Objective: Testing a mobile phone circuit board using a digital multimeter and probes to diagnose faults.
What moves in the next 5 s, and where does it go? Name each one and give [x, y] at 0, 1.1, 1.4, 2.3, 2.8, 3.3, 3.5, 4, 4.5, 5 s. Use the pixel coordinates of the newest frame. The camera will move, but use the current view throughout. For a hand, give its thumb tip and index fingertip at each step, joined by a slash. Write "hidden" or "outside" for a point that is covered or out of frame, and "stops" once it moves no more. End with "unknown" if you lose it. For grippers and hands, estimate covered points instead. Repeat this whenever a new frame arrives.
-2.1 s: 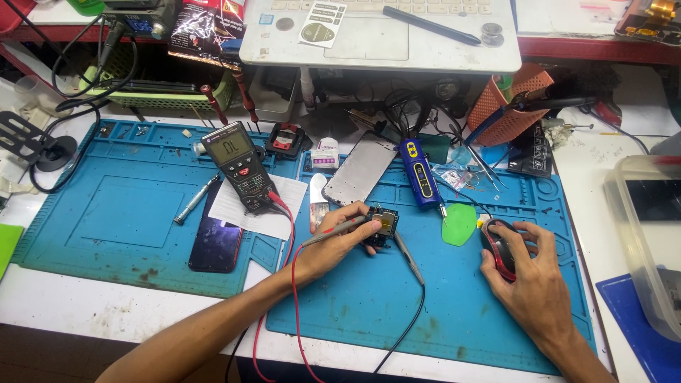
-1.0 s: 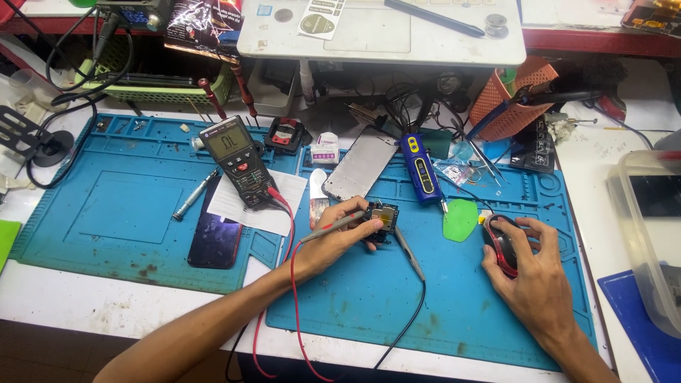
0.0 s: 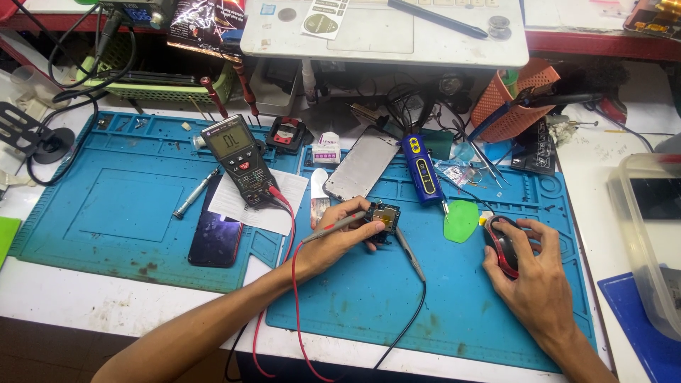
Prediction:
right hand: [487, 255]/[498, 225] [490, 255]/[498, 225] [491, 255]/[499, 227] [501, 253]/[502, 225] [502, 252]/[507, 222] [494, 256]/[501, 228] stops

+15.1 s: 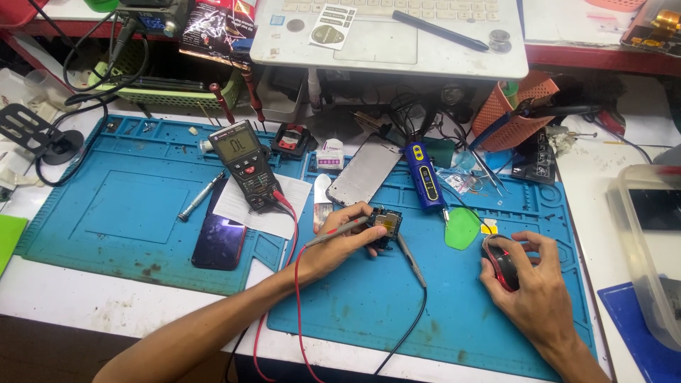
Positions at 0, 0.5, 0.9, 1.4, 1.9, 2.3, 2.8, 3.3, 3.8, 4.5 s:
right hand: [484, 266]/[490, 245] [483, 267]/[490, 244] [484, 266]/[490, 244] [490, 267]/[494, 246] [493, 266]/[499, 242] [488, 267]/[495, 246] [494, 266]/[501, 244] [499, 263]/[505, 245] [493, 265]/[504, 240] [394, 232]/[388, 200]

